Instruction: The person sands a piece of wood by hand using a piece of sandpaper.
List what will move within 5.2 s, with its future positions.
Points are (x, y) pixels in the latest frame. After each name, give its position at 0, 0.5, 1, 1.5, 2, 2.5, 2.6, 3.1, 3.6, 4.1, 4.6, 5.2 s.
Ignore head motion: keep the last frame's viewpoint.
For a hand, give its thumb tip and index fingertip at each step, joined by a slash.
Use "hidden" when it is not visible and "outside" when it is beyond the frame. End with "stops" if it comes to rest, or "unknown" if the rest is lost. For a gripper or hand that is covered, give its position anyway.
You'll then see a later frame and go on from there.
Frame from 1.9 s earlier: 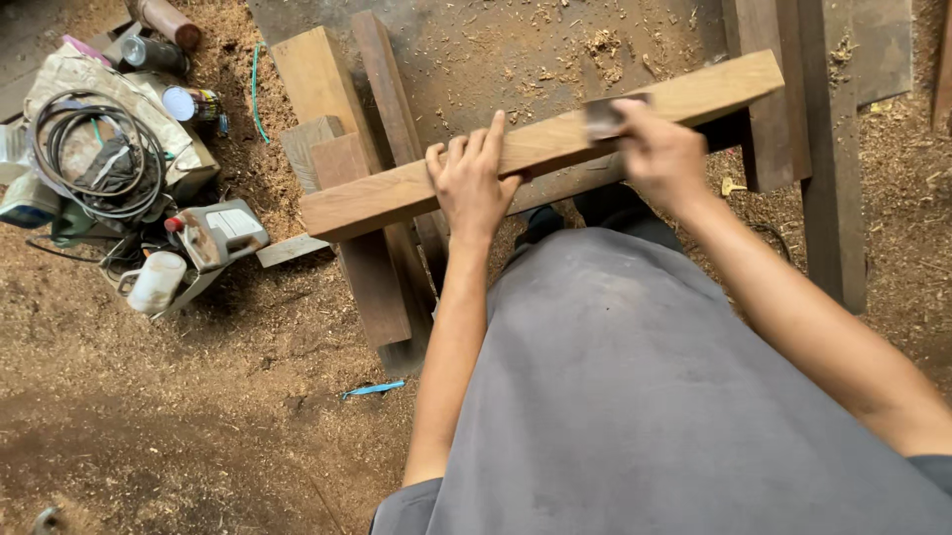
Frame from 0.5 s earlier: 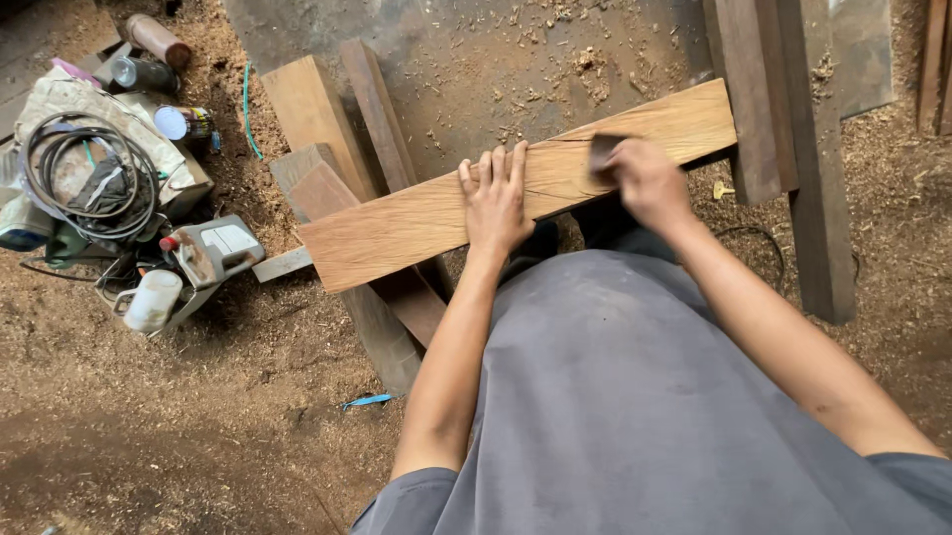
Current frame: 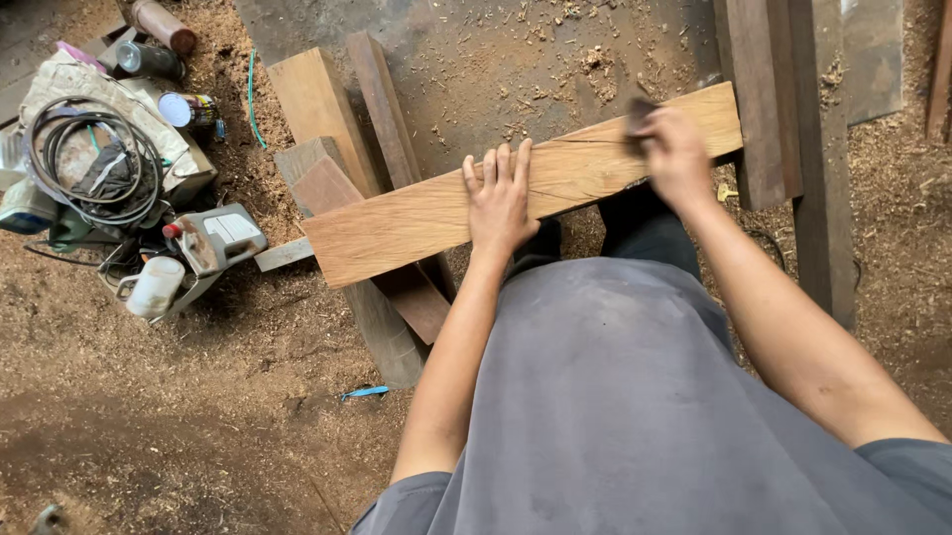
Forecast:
long light wooden plank: (524, 184) (525, 184) (524, 184) (519, 188) (512, 190) (520, 186) (515, 182) (511, 184) (522, 186) (531, 185) (542, 173) (540, 176)
dark brown sandpaper piece: (640, 123) (662, 144) (636, 137) (576, 156) (545, 155) (587, 119) (595, 114) (525, 147) (538, 174) (593, 174) (631, 143) (687, 145)
left hand: (524, 218)/(523, 140) (527, 220)/(523, 139) (526, 217)/(521, 139) (516, 212)/(523, 136) (527, 217)/(524, 136) (530, 218)/(525, 131) (524, 213)/(523, 124) (513, 224)/(486, 150) (521, 226)/(491, 150) (541, 203)/(546, 123) (562, 204)/(560, 114) (608, 184)/(653, 113)
right hand: (652, 140)/(647, 132) (659, 166)/(663, 159) (637, 155)/(638, 152) (584, 174)/(590, 173) (569, 180)/(569, 175) (597, 135)/(599, 131) (595, 132)/(596, 126) (543, 167)/(542, 159) (558, 197)/(560, 193) (604, 195)/(597, 178) (653, 157)/(641, 141) (696, 164)/(691, 142)

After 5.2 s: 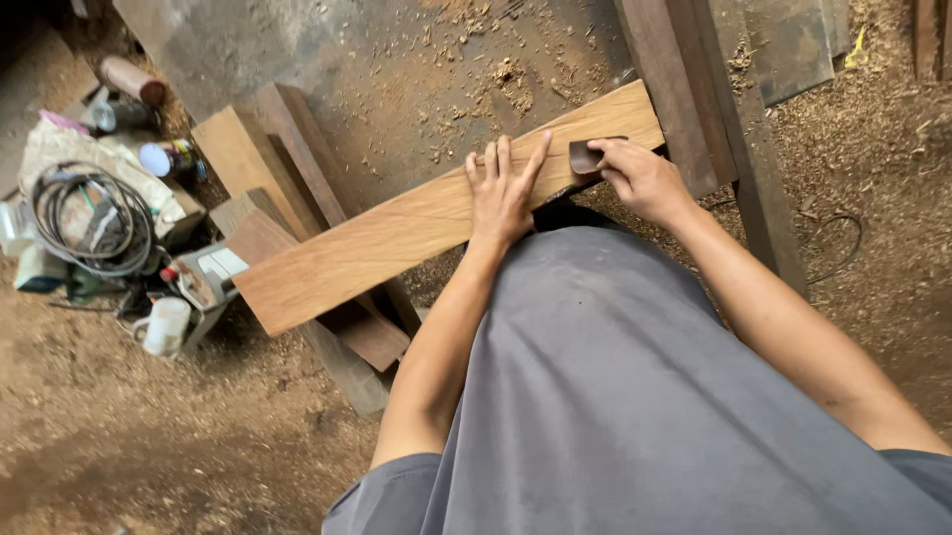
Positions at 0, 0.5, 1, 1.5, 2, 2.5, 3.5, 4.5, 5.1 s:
long light wooden plank: (454, 208) (489, 200) (492, 196) (489, 193) (480, 178) (474, 167) (468, 160) (452, 175) (446, 175)
dark brown sandpaper piece: (591, 156) (611, 149) (532, 177) (558, 165) (542, 169) (534, 127) (526, 123) (434, 183) (537, 123)
left hand: (529, 200)/(547, 131) (544, 203)/(582, 137) (529, 237)/(501, 145) (499, 244)/(482, 164) (476, 234)/(471, 142) (486, 209)/(460, 156) (444, 198)/(419, 143) (425, 223)/(387, 177) (415, 223)/(384, 179)
right hand: (603, 173)/(593, 152) (625, 166)/(626, 156) (561, 190)/(550, 188) (579, 178)/(577, 172) (568, 185)/(554, 157) (561, 146)/(541, 111) (539, 154)/(526, 132) (448, 212)/(445, 205) (532, 148)/(524, 121)

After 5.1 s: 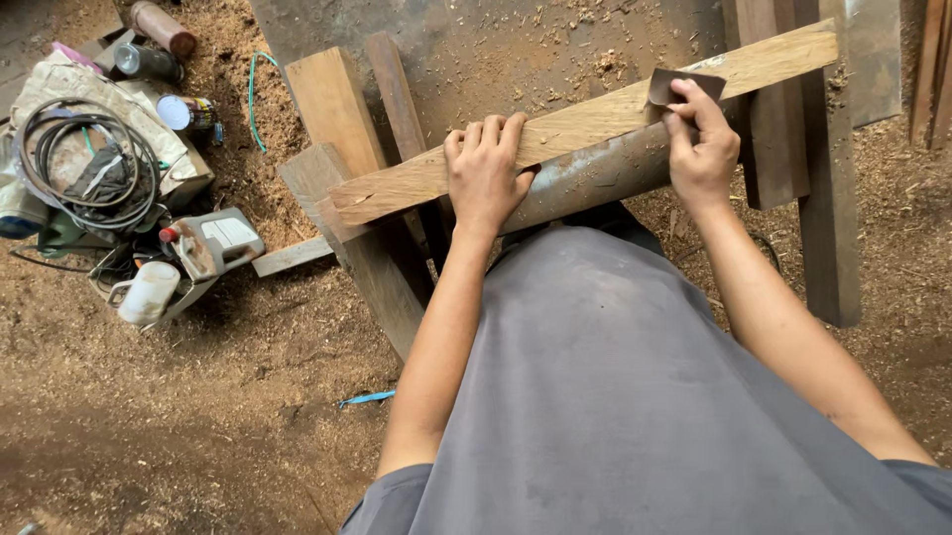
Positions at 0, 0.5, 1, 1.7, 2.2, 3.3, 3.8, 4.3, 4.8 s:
dark brown sandpaper piece: (678, 91) (671, 88) (589, 112) (661, 89) (638, 99) (637, 89) (549, 112) (536, 125) (593, 102)
left hand: (525, 174)/(518, 117) (525, 171)/(517, 117) (525, 161)/(519, 109) (528, 160)/(525, 107) (528, 158)/(525, 103) (550, 168)/(528, 99) (505, 178)/(465, 131) (478, 200)/(436, 144) (509, 119)/(501, 83)
right hand: (664, 115)/(666, 86) (662, 122)/(665, 97) (596, 145)/(603, 139) (652, 119)/(654, 111) (641, 130)/(638, 122) (632, 112)/(624, 76) (552, 138)/(539, 109) (539, 156)/(539, 146) (593, 126)/(590, 115)

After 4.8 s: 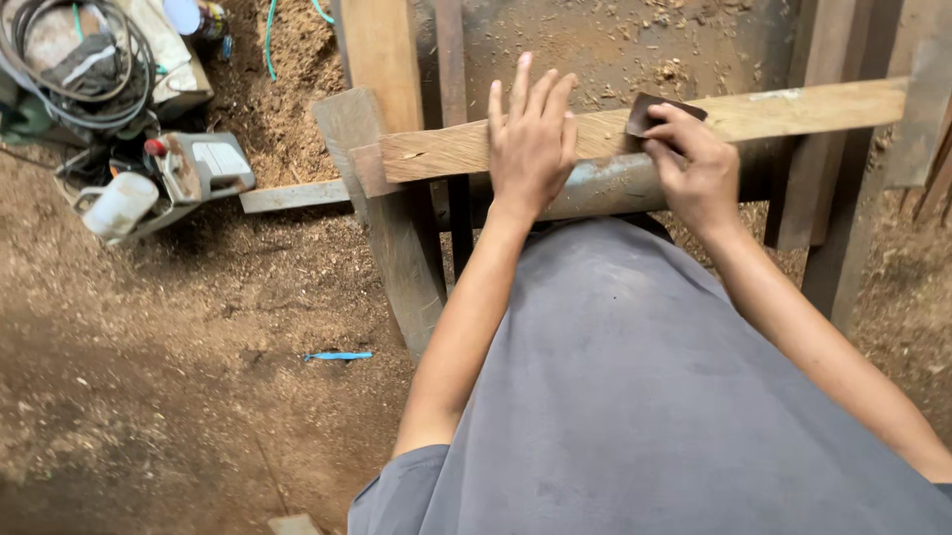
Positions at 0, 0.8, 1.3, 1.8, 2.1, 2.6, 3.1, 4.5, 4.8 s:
long light wooden plank: (644, 129) (643, 114) (652, 114) (647, 111) (647, 111) (644, 113) (641, 113) (656, 113) (657, 114)
dark brown sandpaper piece: (656, 116) (772, 96) (799, 90) (749, 97) (776, 91) (768, 93) (735, 99) (783, 105) (818, 94)
left hand: (566, 114)/(566, 74) (645, 158)/(641, 66) (637, 132)/(667, 77) (640, 131)/(667, 76) (636, 137)/(661, 78) (637, 132)/(662, 79) (636, 137)/(661, 79) (646, 137)/(671, 79) (644, 136)/(670, 78)
right hand: (649, 140)/(649, 128) (767, 119)/(767, 108) (789, 116)/(788, 102) (733, 122)/(733, 113) (761, 117)/(766, 105) (758, 114)/(759, 96) (723, 125)/(730, 116) (794, 117)/(784, 100) (813, 115)/(807, 106)

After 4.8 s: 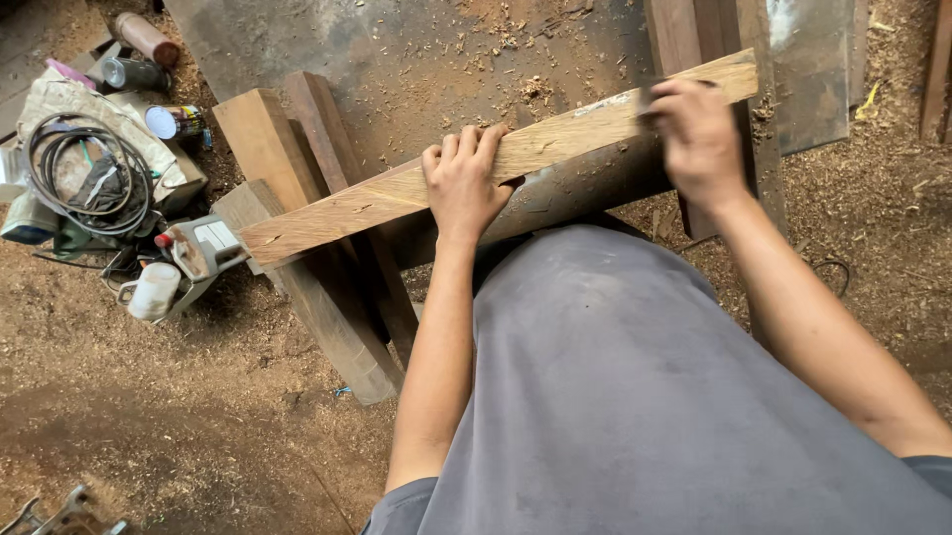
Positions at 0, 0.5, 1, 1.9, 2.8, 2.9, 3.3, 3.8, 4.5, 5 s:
long light wooden plank: (503, 159) (498, 160) (483, 170) (467, 176) (465, 171) (465, 173) (464, 175) (464, 174) (465, 175) (443, 179)
dark brown sandpaper piece: (654, 101) (695, 95) (635, 99) (496, 156) (565, 132) (504, 154) (573, 142) (535, 148) (480, 172) (527, 146)
left hand: (502, 179)/(500, 128) (507, 180)/(499, 131) (521, 201)/(489, 133) (423, 218)/(396, 164) (421, 214)/(395, 167) (417, 216)/(398, 167) (418, 214)/(398, 169) (421, 216)/(390, 150) (424, 220)/(399, 167) (443, 225)/(400, 149)
right hand: (658, 122)/(647, 116) (684, 115)/(675, 108) (646, 123)/(641, 113) (494, 171)/(489, 166) (555, 153)/(551, 146) (507, 174)/(503, 169) (569, 160)/(568, 152) (534, 166)/(529, 159) (487, 199)/(477, 194) (528, 166)/(519, 159)

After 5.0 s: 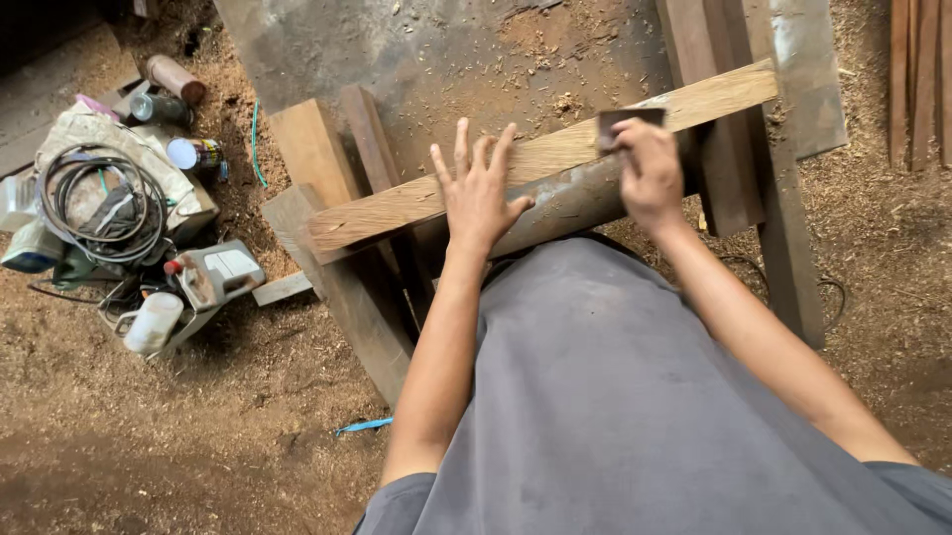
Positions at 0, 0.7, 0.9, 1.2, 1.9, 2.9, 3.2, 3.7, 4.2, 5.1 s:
long light wooden plank: (543, 156) (557, 143) (561, 148) (560, 153) (565, 153) (554, 154) (551, 157) (546, 154) (556, 152) (568, 144)
dark brown sandpaper piece: (625, 126) (580, 132) (586, 134) (591, 134) (592, 139) (661, 118) (598, 138) (649, 114) (691, 102) (697, 99)
left hand: (531, 206)/(511, 123) (515, 171)/(518, 133) (517, 181)/(515, 135) (520, 181)/(519, 143) (517, 185)/(514, 149) (522, 187)/(512, 143) (524, 184)/(513, 147) (532, 186)/(519, 141) (572, 174)/(574, 108) (577, 167)/(582, 110)
right hand: (622, 146)/(617, 138) (583, 163)/(582, 155) (596, 164)/(589, 155) (592, 159)/(587, 149) (589, 166)/(584, 157) (650, 141)/(644, 132) (599, 165)/(593, 161) (652, 136)/(645, 130) (694, 133)/(687, 116) (687, 130)/(683, 114)

